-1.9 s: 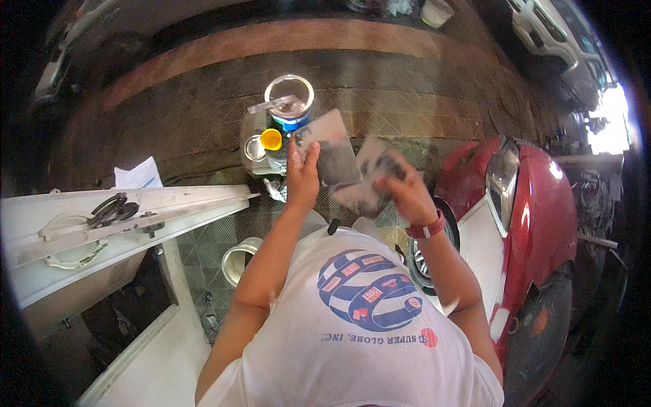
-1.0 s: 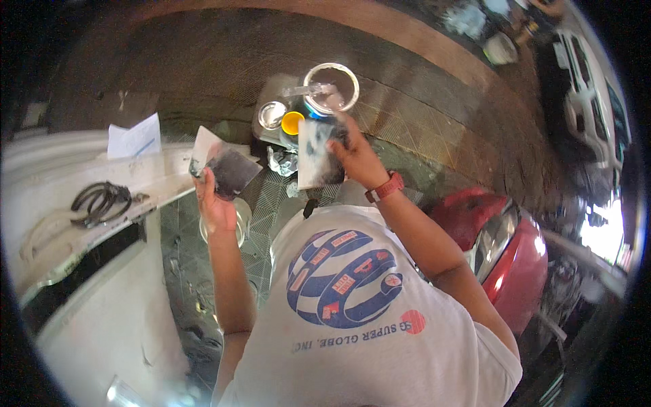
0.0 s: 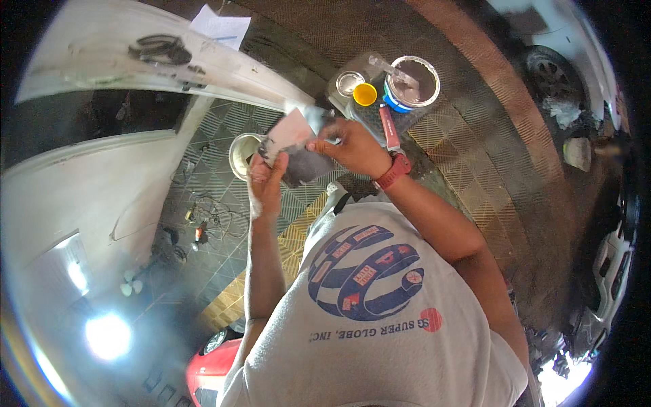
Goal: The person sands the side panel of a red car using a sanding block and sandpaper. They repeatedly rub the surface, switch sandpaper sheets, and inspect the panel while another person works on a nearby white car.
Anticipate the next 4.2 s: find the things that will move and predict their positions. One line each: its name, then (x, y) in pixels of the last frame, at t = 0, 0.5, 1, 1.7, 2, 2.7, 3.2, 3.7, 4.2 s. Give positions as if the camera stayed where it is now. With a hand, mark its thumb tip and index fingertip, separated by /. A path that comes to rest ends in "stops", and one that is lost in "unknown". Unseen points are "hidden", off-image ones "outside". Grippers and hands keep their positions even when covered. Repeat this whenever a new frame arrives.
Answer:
metal filler spreader with pink edge: (295, 149) (255, 156) (276, 146) (345, 108) (310, 128) (367, 63) (351, 70) (356, 59) (378, 52)
metal filler spreader with blue-gray stains: (311, 119) (299, 187) (319, 165) (359, 142) (328, 140) (371, 83) (370, 82) (384, 75) (398, 64)
long flat metal stirring stick: (392, 70) (392, 70) (392, 70) (392, 70) (403, 73) (431, 81) (438, 75) (469, 61) (457, 58)
left hand: (285, 156)/(277, 139) (253, 165)/(265, 161) (277, 164)/(283, 154) (349, 148)/(345, 131) (303, 144)/(314, 134) (353, 78)/(362, 74) (351, 76)/(361, 74) (364, 71)/(357, 74) (393, 74)/(378, 64)
right hand: (314, 151)/(321, 148) (304, 183)/(312, 163) (322, 170)/(329, 153) (375, 114)/(370, 111) (374, 57)/(377, 46) (436, 83)/(439, 81) (456, 77)/(447, 78) (504, 91)/(491, 86) (501, 134)/(492, 123)

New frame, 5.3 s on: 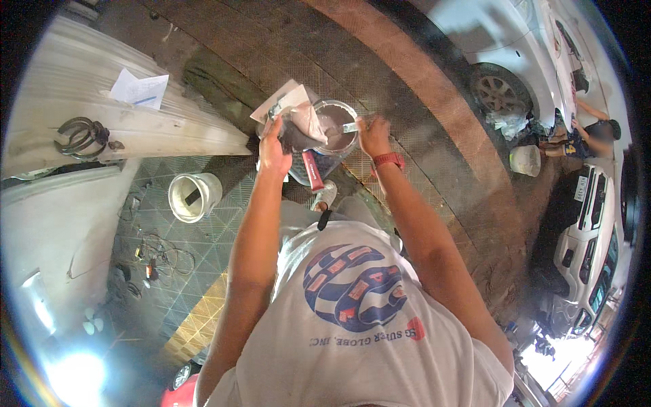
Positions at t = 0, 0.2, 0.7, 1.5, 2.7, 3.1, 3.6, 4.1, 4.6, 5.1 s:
metal filler spreader with pink edge: (273, 104) (278, 99) (362, 81) (370, 122) (371, 101) (334, 108) (249, 140) (268, 111) (293, 85) (293, 83)
metal filler spreader with blue-gray stains: (301, 119) (301, 126) (319, 122) (332, 103) (323, 101) (311, 142) (273, 154) (294, 124) (315, 109) (315, 110)
long flat metal stirring stick: (347, 128) (358, 117) (358, 117) (358, 117) (358, 117) (358, 117) (337, 121) (364, 118) (375, 114) (380, 117)
left hand: (277, 114)/(282, 108) (276, 120)/(286, 112) (292, 112)/(294, 104) (299, 95)/(302, 85) (295, 94)/(303, 80) (280, 135)/(298, 126) (254, 154)/(260, 145) (275, 123)/(276, 123) (297, 106)/(296, 109) (298, 106)/(294, 106)
right hand: (363, 116)/(374, 113) (348, 101)/(351, 103) (378, 97)/(360, 73) (384, 140)/(364, 104) (385, 131)/(361, 99) (325, 128)/(327, 119) (341, 113)/(342, 114) (422, 104)/(411, 105) (462, 99)/(447, 99) (456, 94)/(440, 95)

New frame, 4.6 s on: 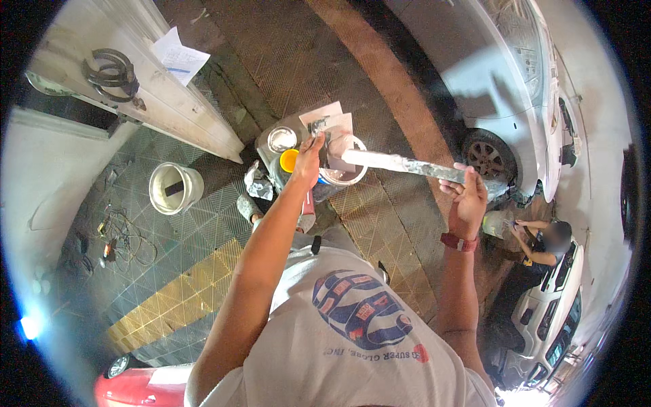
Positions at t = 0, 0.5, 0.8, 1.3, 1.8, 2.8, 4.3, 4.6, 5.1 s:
metal filler spreader with pink edge: (319, 112) (321, 110) (321, 110) (319, 110) (319, 115) (376, 155) (374, 180) (403, 132) (251, 154)
metal filler spreader with blue-gray stains: (333, 141) (333, 142) (333, 141) (332, 140) (334, 142) (341, 129) (333, 124) (309, 142) (220, 172)
long flat metal stirring stick: (405, 165) (410, 167) (411, 165) (408, 163) (371, 163) hidden hidden (368, 165) (368, 165)
left hand: (320, 133)/(313, 135) (322, 134)/(313, 132) (320, 133)/(314, 131) (315, 131)/(308, 134) (312, 132)/(323, 129) (322, 114)/(323, 108) (308, 111)/(319, 100) (288, 131)/(306, 125) (204, 152)/(223, 152)
right hand: (473, 169)/(459, 166) (470, 164)/(455, 161) (466, 160)/(450, 159) (459, 158)/(445, 156) (388, 152)/(406, 155) (386, 183)/(362, 167) (381, 193)/(365, 157) (385, 160)/(396, 135) (293, 195)/(301, 192)

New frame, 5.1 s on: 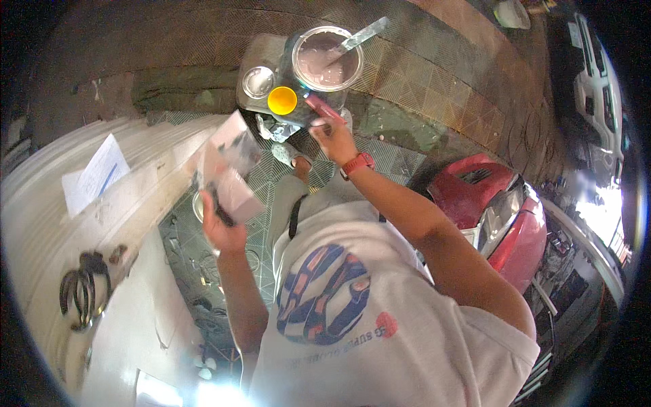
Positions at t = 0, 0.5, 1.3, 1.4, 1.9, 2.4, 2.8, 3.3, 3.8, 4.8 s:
metal filler spreader with pink edge: (234, 144) (244, 160) (383, 200) (393, 208) (410, 224) (407, 230) (411, 234) (419, 244) (419, 239) (322, 154)
metal filler spreader with blue-gray stains: (228, 189) (225, 197) (352, 218) (362, 224) (381, 238) (380, 246) (381, 252) (387, 262) (385, 258) (293, 186)
red hardener tube: (321, 107) (328, 120) (432, 235) (429, 246) (430, 263) (423, 275) (421, 277) (423, 273) (423, 271) (333, 185)
left hand: (199, 194)/(212, 171) (198, 195)/(213, 178) (341, 219)/(347, 199) (353, 223)/(360, 206) (374, 239)/(381, 222) (374, 245)/(379, 229) (378, 248)/(382, 235) (385, 257)/(390, 245) (381, 253)/(387, 241) (279, 173)/(290, 168)
right hand: (307, 129)/(312, 119) (325, 129)/(334, 116) (430, 247)/(433, 227) (430, 257)/(437, 234) (434, 268)/(433, 251) (435, 267)/(425, 255) (422, 272)/(415, 265) (418, 272)/(415, 271) (418, 269)/(415, 266) (331, 186)/(335, 181)

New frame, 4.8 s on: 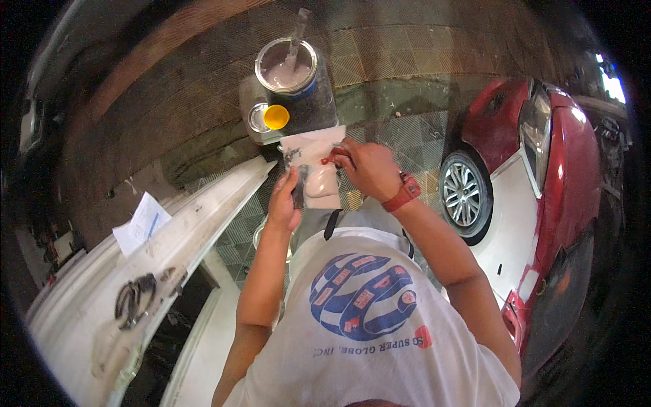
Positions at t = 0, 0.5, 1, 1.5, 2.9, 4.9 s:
metal filler spreader with pink edge: (324, 137) (253, 137) (304, 115) (415, 112) (530, 238) hidden
metal filler spreader with blue-gray stains: (312, 176) (237, 167) (284, 150) (356, 143) (503, 207) outside
red hardener tube: (339, 156) (329, 119) (320, 102) (320, 102) (320, 102) hidden
left hand: (293, 169)/(304, 162) (219, 168)/(229, 158) (258, 145)/(277, 135) (330, 125)/(337, 113) (511, 194)/(508, 192) outside
right hand: (340, 159)/(343, 153) (338, 107)/(338, 110) (333, 119)/(316, 118) (416, 146)/(390, 113) (536, 247)/(540, 224) (456, 2)/outside

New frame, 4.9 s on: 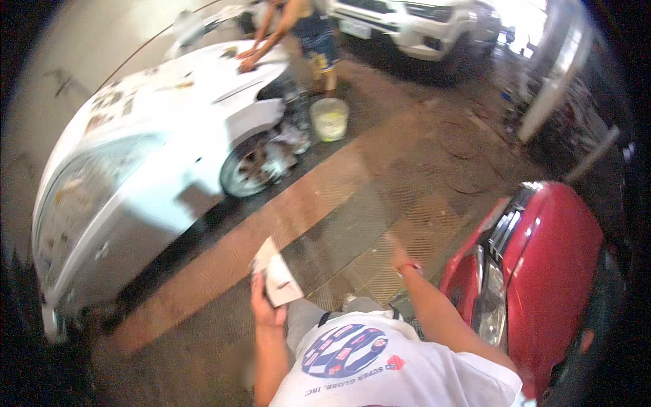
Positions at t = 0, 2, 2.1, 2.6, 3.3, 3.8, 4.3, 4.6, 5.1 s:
metal filler spreader with pink edge: hidden (279, 126) (257, 112) (212, 119) (183, 117) (192, 152) (169, 183) (154, 173) (148, 182)
metal filler spreader with blue-gray stains: (276, 273) (202, 121) (206, 115) (197, 119) (200, 118) (198, 137) (184, 166) (172, 168) (164, 161)
left hand: (256, 276)/(263, 264) (190, 121)/(198, 120) (196, 113)/(205, 113) (193, 113)/(202, 114) (194, 114)/(202, 114) (192, 130)/(201, 130) (179, 155)/(190, 156) (170, 158)/(178, 159) (160, 153)/(170, 152)
right hand: (385, 258)/(390, 237) (278, 128)/(282, 123) (257, 108)/(263, 106) (213, 113)/(220, 108) (184, 126)/(176, 117) (190, 166)/(190, 147) (163, 193)/(165, 180) (152, 191)/(149, 171) (144, 185)/(155, 177)

